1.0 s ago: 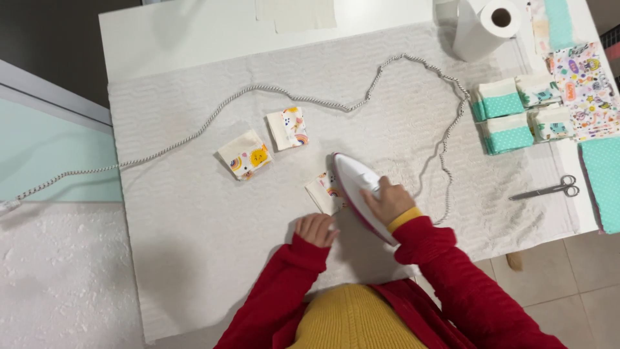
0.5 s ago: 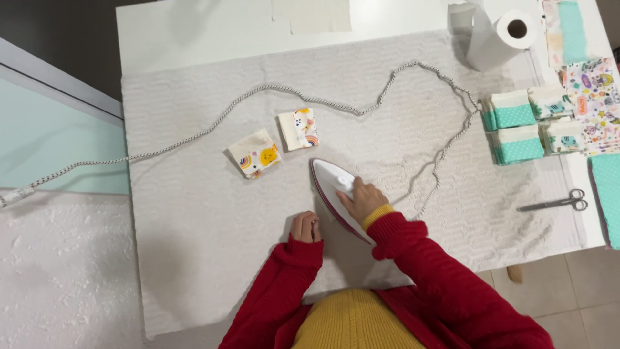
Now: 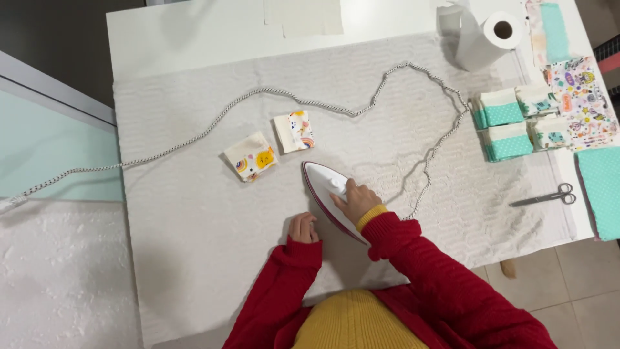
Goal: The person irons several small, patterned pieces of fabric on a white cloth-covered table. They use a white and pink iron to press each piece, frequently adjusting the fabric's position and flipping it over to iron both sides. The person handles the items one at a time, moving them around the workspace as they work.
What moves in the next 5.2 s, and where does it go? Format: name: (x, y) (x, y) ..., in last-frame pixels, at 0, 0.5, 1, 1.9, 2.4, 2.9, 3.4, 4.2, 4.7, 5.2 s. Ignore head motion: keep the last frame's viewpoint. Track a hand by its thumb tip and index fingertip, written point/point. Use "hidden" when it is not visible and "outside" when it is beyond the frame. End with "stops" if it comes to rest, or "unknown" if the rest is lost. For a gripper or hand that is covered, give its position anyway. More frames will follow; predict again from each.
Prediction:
white and pink iron: (333, 199) (337, 196) (359, 187) (372, 177) stops
folded cream fabric with multicolored print: hidden hidden (329, 194) (318, 181) (294, 130) (293, 131) (293, 131) (293, 131) (293, 131) (300, 129)
folded cream fabric with yellow sun and rainbow print: (250, 157) (250, 157) (250, 157) (250, 157) (250, 157) (260, 150) (257, 155) (183, 178) stops
left hand: (307, 228)/(311, 218) (309, 227)/(314, 218) (329, 225)/(334, 213) (312, 175)/(309, 167) (283, 120)/(281, 112) (257, 161)/(240, 136) (257, 156)/(239, 142) (179, 180)/(161, 174) (256, 143)/(235, 133) (298, 128)/(280, 120)
right hand: (331, 194)/(351, 189) (336, 191)/(356, 189) (358, 180)/(377, 181) (370, 172)/(388, 173) (370, 172)/(387, 173) (370, 170)/(388, 172) stops

